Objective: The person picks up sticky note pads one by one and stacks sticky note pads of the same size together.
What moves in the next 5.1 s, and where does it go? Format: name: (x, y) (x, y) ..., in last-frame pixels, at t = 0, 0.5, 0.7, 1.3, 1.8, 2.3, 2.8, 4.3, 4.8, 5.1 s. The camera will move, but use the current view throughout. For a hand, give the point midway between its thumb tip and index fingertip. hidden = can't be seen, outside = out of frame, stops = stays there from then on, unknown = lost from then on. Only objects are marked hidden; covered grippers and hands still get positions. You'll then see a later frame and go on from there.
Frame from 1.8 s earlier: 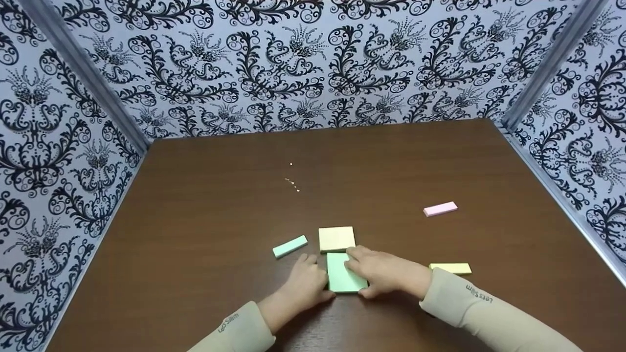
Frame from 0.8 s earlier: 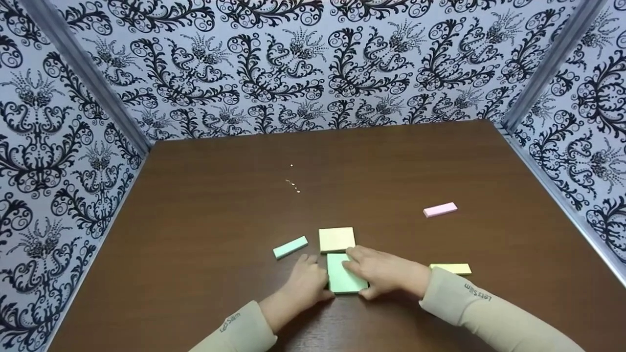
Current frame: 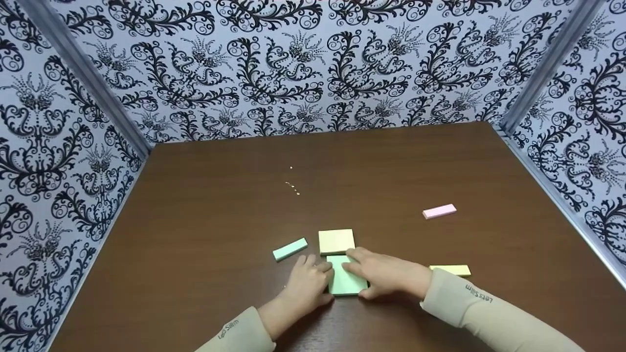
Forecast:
left hand: (333, 288) (330, 294) (331, 295) (333, 283) (326, 244) stops
right hand: (353, 283) (358, 281) (370, 264) (374, 238) (354, 242) (354, 243) (354, 243) (353, 244) (352, 246) (351, 248)

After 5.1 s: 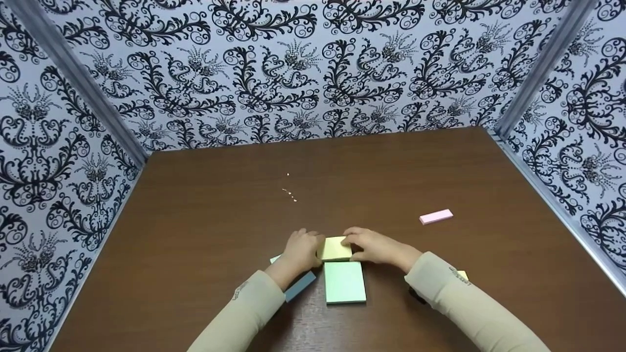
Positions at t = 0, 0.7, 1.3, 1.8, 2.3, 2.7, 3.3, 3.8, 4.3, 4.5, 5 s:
narrow yellow sticky note pad: (461, 275) (461, 275) (461, 275) (461, 275) (461, 275) (448, 278) (435, 271) (398, 261) (380, 257) (376, 256) (374, 254)
left hand: (321, 255) (323, 255) (324, 253) (324, 252) (310, 254) (304, 260) (301, 261) (314, 259) (353, 256) (360, 257) (364, 252)
right hand: (349, 255) (348, 252) (350, 251) (368, 230) (442, 256) (455, 277) (442, 275) (408, 264) (388, 259) (385, 258) (383, 256)

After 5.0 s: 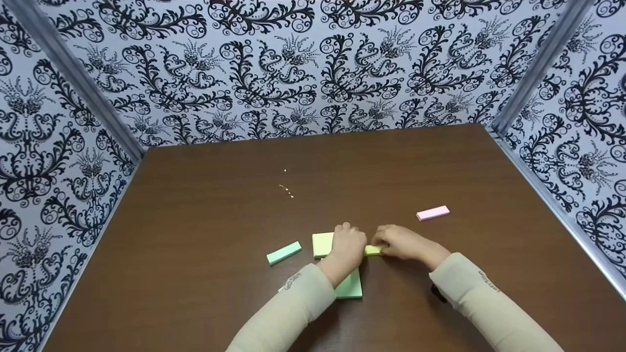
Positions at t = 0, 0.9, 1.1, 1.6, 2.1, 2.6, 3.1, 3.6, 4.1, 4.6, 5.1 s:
narrow pink sticky note pad: (432, 212) (432, 212) (432, 212) (431, 213) (431, 217) (430, 221) (410, 228) (382, 244) (377, 245) stops
right hand: (380, 252) (380, 250) (381, 248) (430, 218) (426, 223) (440, 224) (420, 230) (389, 245) (387, 246) (384, 248) (382, 249)

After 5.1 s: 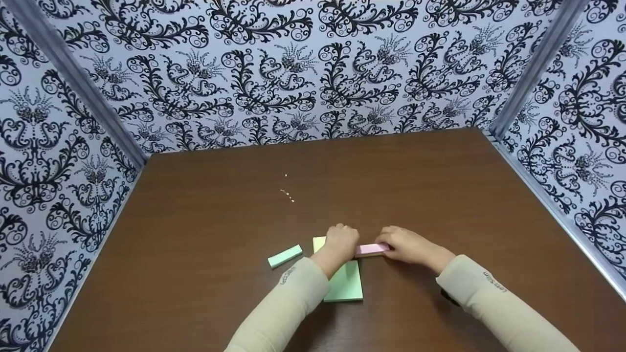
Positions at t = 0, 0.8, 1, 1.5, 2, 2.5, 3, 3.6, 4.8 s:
left hand: (355, 248) (357, 249) (357, 248) (357, 249) (358, 247) (361, 248) (319, 234) (279, 264) (271, 270)

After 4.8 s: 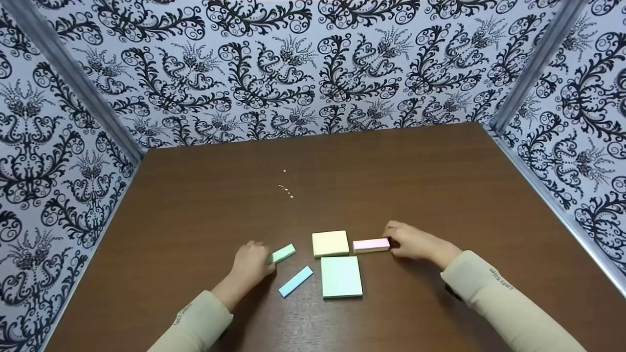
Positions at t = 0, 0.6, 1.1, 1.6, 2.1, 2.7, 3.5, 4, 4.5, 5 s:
narrow green sticky note pad: (280, 255) (282, 249) (310, 233) (357, 238) (369, 241) stops
left hand: (270, 267) (272, 259) (302, 241) (347, 246) (362, 248) (365, 247) (365, 247) (365, 248) (359, 247) (339, 240)

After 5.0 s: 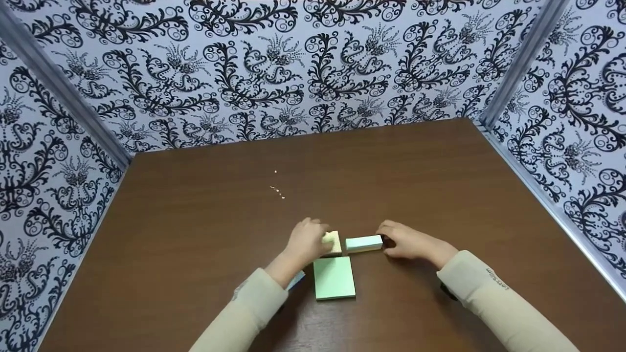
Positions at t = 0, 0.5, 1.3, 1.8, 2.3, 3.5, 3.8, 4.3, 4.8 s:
narrow blue sticky note pad: (294, 280) (294, 280) (289, 284) (289, 285) (288, 286) (327, 262) (334, 262) (345, 251) (360, 242)
left hand: (331, 241) (284, 271) (280, 296) (278, 301) (279, 302) (312, 273) (318, 271) (331, 258) (350, 249)
right hand: (382, 247) (383, 246) (386, 246) (385, 245) (386, 245) (346, 257) (350, 255) (367, 244) (388, 240)

